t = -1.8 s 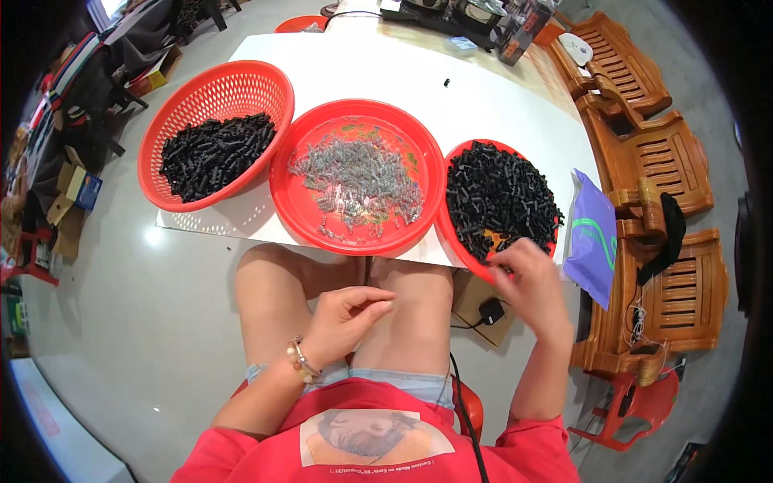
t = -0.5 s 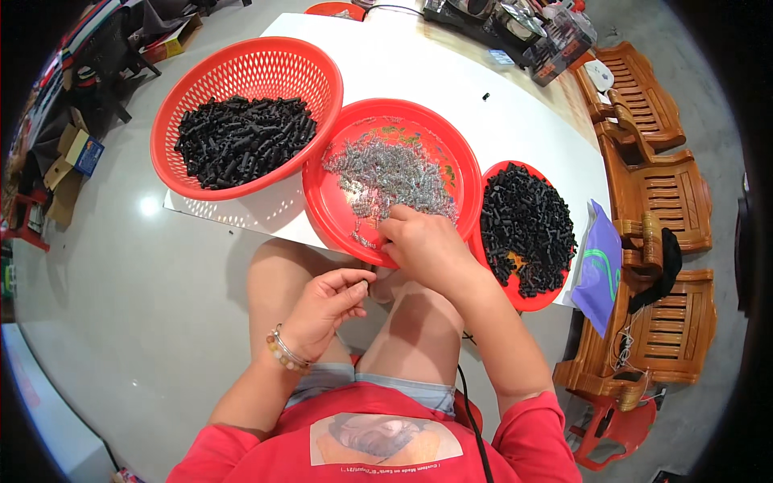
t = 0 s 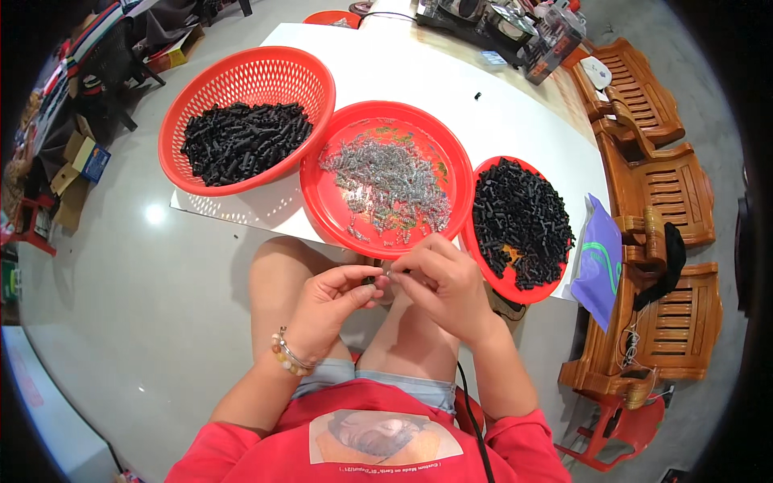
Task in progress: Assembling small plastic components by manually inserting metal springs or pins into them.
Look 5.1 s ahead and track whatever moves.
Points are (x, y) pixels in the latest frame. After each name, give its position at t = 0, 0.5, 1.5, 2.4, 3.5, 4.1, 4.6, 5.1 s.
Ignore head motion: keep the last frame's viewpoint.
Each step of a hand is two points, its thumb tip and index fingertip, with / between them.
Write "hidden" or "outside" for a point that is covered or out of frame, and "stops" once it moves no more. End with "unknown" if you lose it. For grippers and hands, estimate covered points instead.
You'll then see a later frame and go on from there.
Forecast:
small black plastic piece: (368, 280) (379, 294) (392, 303) (398, 303) (410, 291) (408, 299) (408, 315) (415, 310)
small black plastic piece: hidden hidden (408, 303) (407, 313) (415, 297) (409, 315) (407, 328) (411, 323)
left hand: (369, 286)/(379, 267) (378, 302)/(383, 280) (387, 312)/(391, 295) (388, 304)/(402, 287) (404, 294)/(416, 277) (403, 301)/(411, 255) (402, 314)/(412, 264) (414, 363)/(425, 285)
right hand: (400, 277)/(402, 267) (397, 294)/(400, 283) (410, 311)/(416, 300) (406, 320)/(416, 315) (420, 303)/(422, 301) (406, 333)/(417, 279) (398, 335)/(406, 299) (402, 330)/(414, 299)

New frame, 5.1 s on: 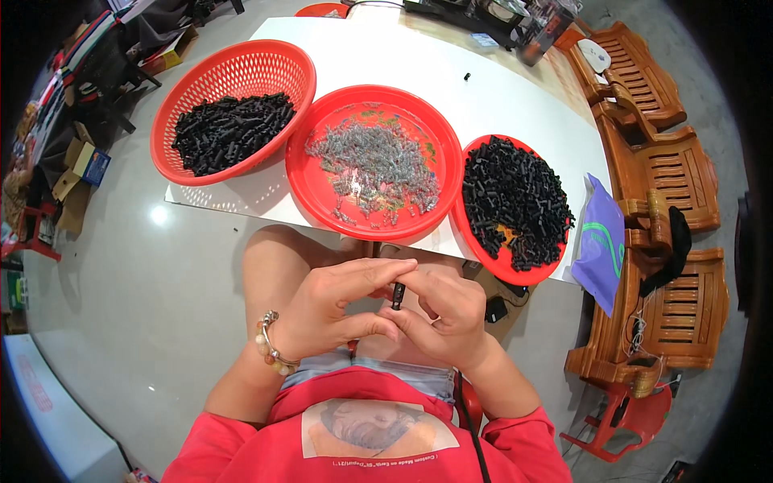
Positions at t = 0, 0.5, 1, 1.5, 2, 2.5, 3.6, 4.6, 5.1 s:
small black plastic piece: (400, 290) (403, 289) (308, 194) hidden hidden hidden hidden hidden hidden
small black plastic piece: (396, 303) (399, 302) (311, 200) hidden hidden hidden hidden hidden hidden
small black plastic piece: hidden hidden hidden hidden (484, 257) (372, 275) (330, 269) (354, 279) (364, 294)
left hand: (399, 345)/(410, 264) (403, 337)/(417, 264) (300, 206)/(308, 177) (215, 125)/(218, 103) (389, 278)/(398, 268) (360, 270)/(372, 260) (324, 260)/(335, 259) (342, 271)/(359, 263) (356, 288)/(366, 277)
right hand: (388, 311)/(398, 278) (387, 311)/(402, 284) (419, 284)/(431, 244) (507, 246)/(512, 239) (487, 263)/(490, 256) (390, 279)/(393, 264) (361, 206)/(363, 199) (370, 291)/(364, 280) (383, 303)/(388, 294)

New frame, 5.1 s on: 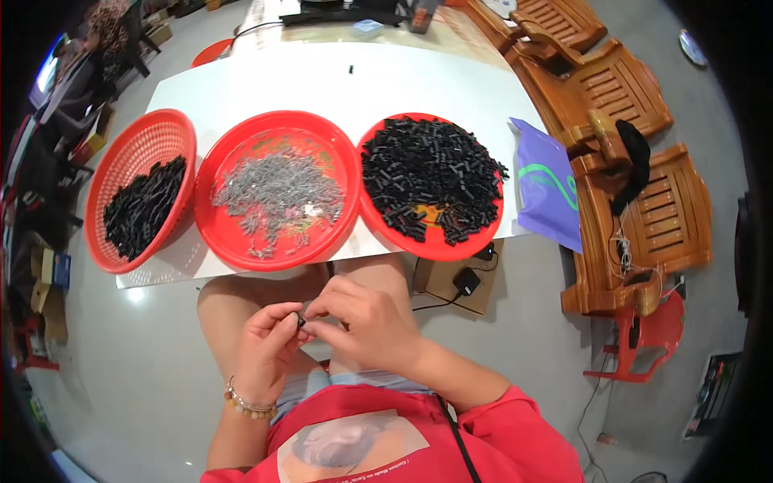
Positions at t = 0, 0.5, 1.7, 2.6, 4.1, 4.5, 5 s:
small black plastic piece: (300, 321) (312, 319) (321, 308) (336, 314) (328, 330) (332, 320) (334, 325)
small black plastic piece: hidden hidden (380, 288) (349, 321) (329, 344) (332, 333) (334, 336)
left hand: (289, 318)/(297, 305) (302, 316)/(312, 305) (308, 306)/(321, 291) (321, 315)/(334, 294) (322, 329)/(328, 285) (344, 365)/(333, 294) (341, 362)/(333, 298)
right hand: (314, 326)/(317, 316) (375, 288)/(375, 280) (382, 287)/(394, 280) (339, 329)/(356, 316) (331, 348)/(315, 313) (335, 341)/(326, 306) (333, 342)/(327, 310)

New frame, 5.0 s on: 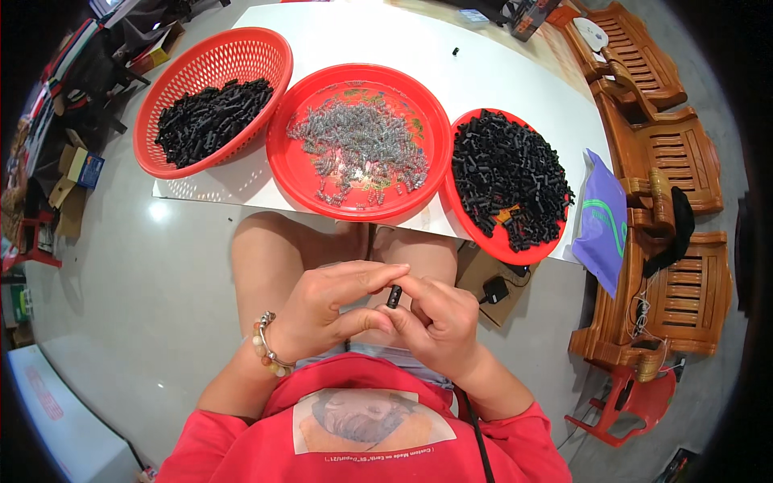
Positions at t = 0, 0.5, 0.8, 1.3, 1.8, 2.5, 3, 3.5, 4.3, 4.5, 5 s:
small black plastic piece: (396, 291) (375, 264) (225, 126) hidden hidden hidden hidden hidden hidden hidden hidden
small black plastic piece: (393, 302) (372, 271) (230, 132) hidden hidden hidden hidden hidden hidden hidden hidden
small black plastic piece: hidden hidden hidden hidden (436, 252) (340, 259) (334, 248) (354, 252) (349, 256) stops
small metal spring: hidden hidden hidden hidden hidden hidden (360, 185) (361, 260) hidden hidden hidden
left hand: (394, 331)/(406, 264) (358, 278)/(369, 237) (219, 142)/(220, 117) (246, 152)/(251, 130) (389, 268)/(396, 250) (333, 245)/(341, 245) (323, 238)/(340, 232) (339, 243)/(359, 235) (354, 255)/(369, 243) (344, 252)/(356, 237) (334, 256)/(346, 243)
right hand: (386, 309)/(394, 274) (378, 292)/(391, 245) (474, 240)/(479, 221) (503, 225)/(507, 217) (442, 262)/(446, 218) (374, 184)/(375, 180) (373, 194)/(369, 185) (375, 267)/(367, 255) (389, 275)/(383, 251) (381, 282)/(376, 247) (507, 212)/(508, 206)

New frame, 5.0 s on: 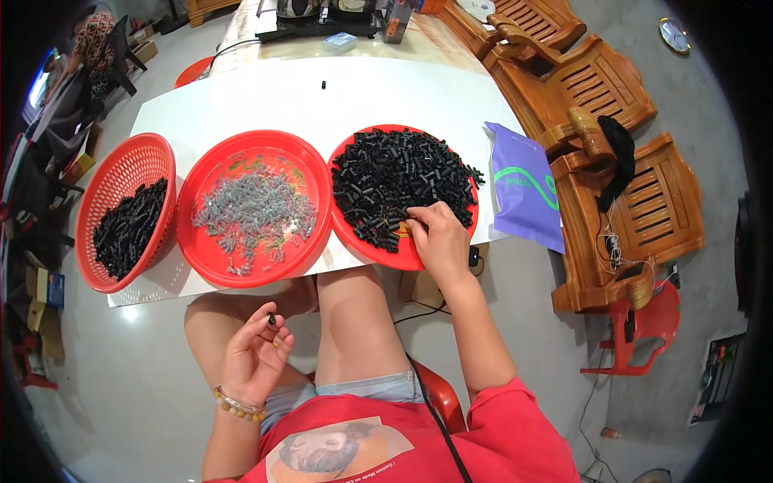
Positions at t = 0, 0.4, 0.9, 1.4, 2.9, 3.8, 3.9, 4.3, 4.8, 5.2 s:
small black plastic piece: (272, 319) (266, 321) (270, 321) (276, 321) (304, 327) (307, 342) (310, 340) (311, 343) (299, 339) hidden
small black plastic piece: hidden hidden hidden hidden (315, 337) (310, 354) (312, 352) (312, 352) (298, 346) hidden
left hand: (260, 320)/(268, 305) (256, 321)/(266, 306) (261, 320)/(269, 307) (265, 320)/(274, 306) (300, 333)/(305, 309) (308, 361)/(307, 305) (315, 381)/(310, 310) (324, 382)/(313, 319) (304, 357)/(300, 308) (146, 256)/(139, 232)
right hand: (411, 220)/(411, 214) (417, 222)/(415, 218) (417, 232)/(415, 226) (422, 224)/(425, 222) (315, 348)/(324, 339) (310, 364)/(300, 332) (313, 362)/(305, 332) (312, 359)/(303, 331) (301, 353)/(297, 326) (383, 257)/(383, 244)

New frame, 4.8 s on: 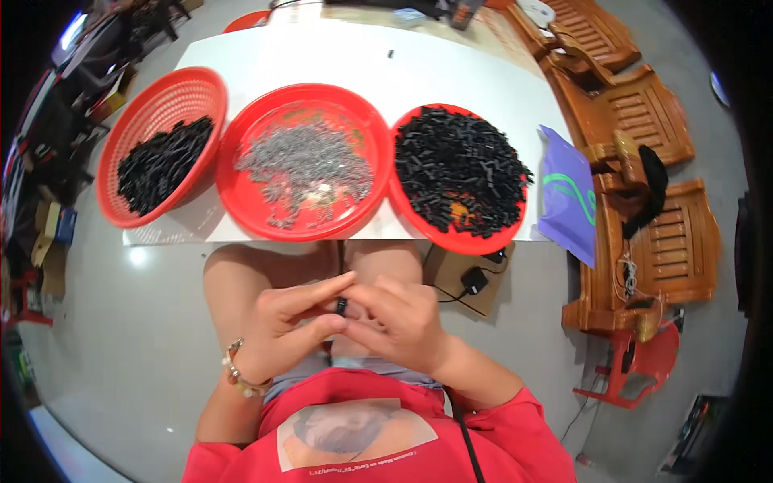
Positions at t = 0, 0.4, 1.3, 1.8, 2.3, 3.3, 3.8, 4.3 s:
small black plastic piece: hidden hidden hidden hidden (464, 220) (322, 276) (307, 271) (302, 264)
left hand: (342, 325)/(349, 272) (179, 191)/(176, 165) (271, 258)/(275, 243) (311, 281)/(316, 267) (326, 287)/(329, 273) (310, 272)/(318, 265) (298, 267)/(305, 260) (292, 262)/(299, 258)
right hand: (340, 320)/(344, 290) (435, 235)/(437, 221) (482, 212)/(486, 208) (468, 224)/(469, 214) (468, 224)/(471, 216) (348, 246)/(336, 235) (315, 210)/(318, 207) (321, 215)/(322, 209)

